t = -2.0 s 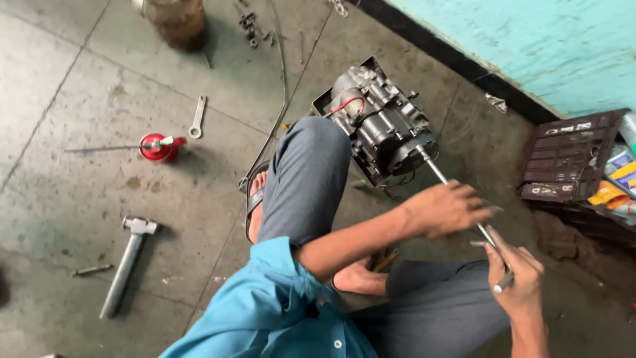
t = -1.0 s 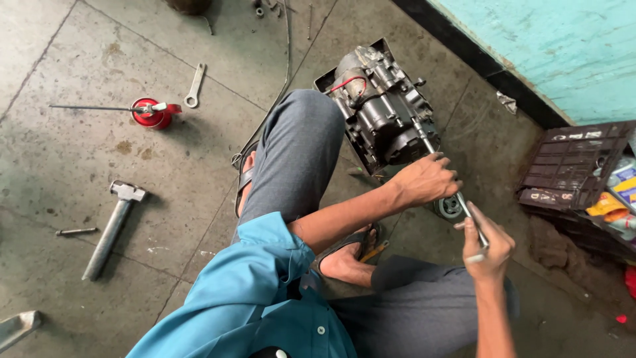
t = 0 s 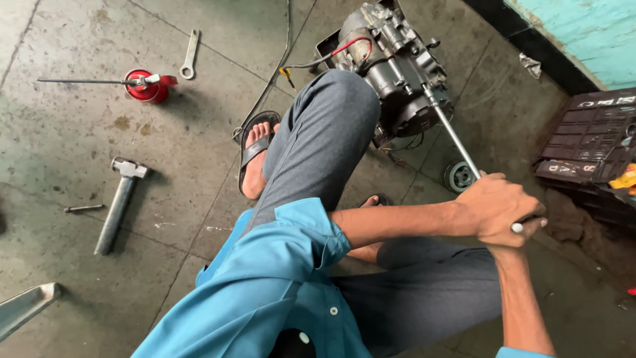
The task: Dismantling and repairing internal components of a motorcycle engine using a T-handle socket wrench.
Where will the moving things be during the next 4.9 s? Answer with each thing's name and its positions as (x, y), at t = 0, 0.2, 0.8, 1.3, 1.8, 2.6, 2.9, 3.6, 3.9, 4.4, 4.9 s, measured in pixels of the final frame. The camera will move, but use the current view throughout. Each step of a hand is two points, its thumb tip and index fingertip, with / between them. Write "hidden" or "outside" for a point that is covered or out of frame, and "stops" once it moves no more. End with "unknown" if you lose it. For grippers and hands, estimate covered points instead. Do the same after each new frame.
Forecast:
T-handle socket wrench: (464, 152) (462, 151) (470, 151) (427, 174) (425, 160) (417, 153) (421, 154) (411, 179) (403, 170) (399, 155) (401, 148)
left hand: (538, 226)/(531, 219) (538, 225)/(534, 216) (490, 234)/(534, 182) (417, 166)/(415, 159) (440, 219)/(485, 205) (467, 240)/(482, 206) (470, 244)/(484, 209) (414, 201)/(431, 176) (402, 172)/(412, 161) (403, 166)/(415, 154) (423, 228)/(451, 196)
right hand: (474, 193)/(479, 179) (488, 189)/(487, 180) (498, 208)/(502, 208) (438, 209)/(438, 192) (460, 201)/(460, 205) (456, 192)/(465, 201) (452, 197)/(464, 203) (427, 213)/(426, 204) (415, 203)/(414, 193) (415, 197)/(413, 188) (437, 192)/(441, 193)

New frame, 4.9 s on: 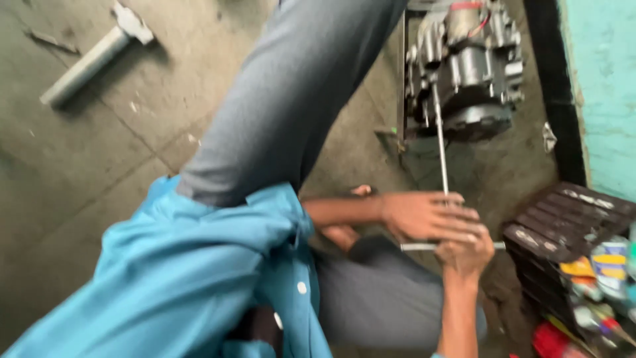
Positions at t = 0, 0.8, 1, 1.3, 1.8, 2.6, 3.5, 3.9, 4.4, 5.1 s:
T-handle socket wrench: (443, 166) (450, 181) (452, 185) (452, 180) (447, 184) (455, 193) (451, 185) (446, 184) (444, 183) (460, 172)
left hand: (427, 249)/(475, 233) (478, 269)/(470, 254) (485, 277)/(478, 260) (481, 255)/(472, 250) (469, 284)/(472, 257) (474, 276)/(482, 246) (434, 193)/(451, 189) (432, 193)/(447, 186) (432, 193)/(445, 187) (449, 210)/(469, 207)
right hand: (447, 224)/(450, 227) (447, 239)/(452, 229) (467, 242)/(465, 224) (459, 234)/(450, 224) (432, 230)/(452, 211) (462, 246)/(450, 252) (453, 237)/(456, 213) (448, 233)/(452, 210) (445, 234)/(452, 211) (466, 218)/(457, 229)

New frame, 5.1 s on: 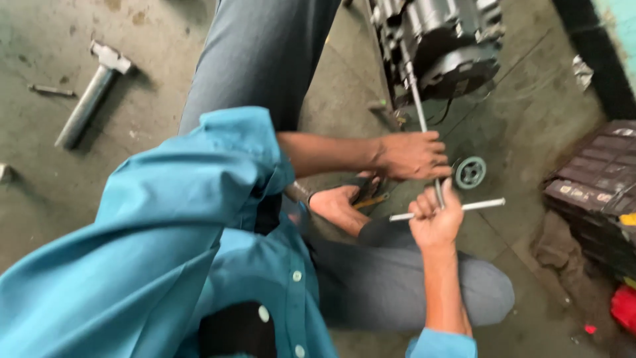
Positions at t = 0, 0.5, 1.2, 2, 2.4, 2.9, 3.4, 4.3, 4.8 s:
T-handle socket wrench: (425, 137) (418, 169) (416, 159) (402, 162) (406, 167) (403, 169) (400, 170) (413, 161) (404, 158)
left hand: (426, 179)/(445, 170) (409, 175)/(418, 170) (414, 172)/(412, 165) (400, 171)/(397, 165) (401, 94)/(395, 81) (402, 91)/(393, 85) (380, 88)/(369, 82) (403, 110)/(399, 107) (402, 111)/(398, 104)
right hand: (444, 183)/(438, 196) (421, 209)/(428, 190) (421, 202)/(428, 185) (410, 201)/(412, 184) (418, 198)/(418, 181) (415, 198)/(416, 182) (415, 198)/(415, 183) (415, 209)/(421, 193) (399, 210)/(410, 184)

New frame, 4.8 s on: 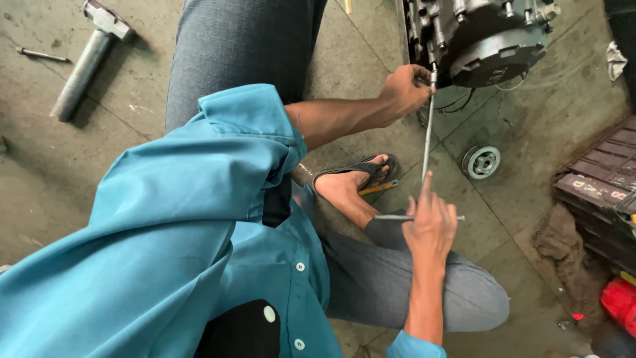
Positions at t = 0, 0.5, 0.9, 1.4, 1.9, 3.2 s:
T-handle socket wrench: (427, 142) (438, 146) (444, 136) (436, 151) (440, 149) (476, 179)
left hand: (433, 89)/(429, 80) (438, 95)/(431, 86) (417, 221)/(484, 187) (469, 233)/(468, 223) (476, 230)/(474, 220) (481, 110)/(477, 120)
right hand: (414, 197)/(432, 172) (430, 195)/(445, 168) (438, 194)/(441, 181) (442, 204)/(440, 192) (461, 200)/(442, 183) (471, 223)/(484, 206)

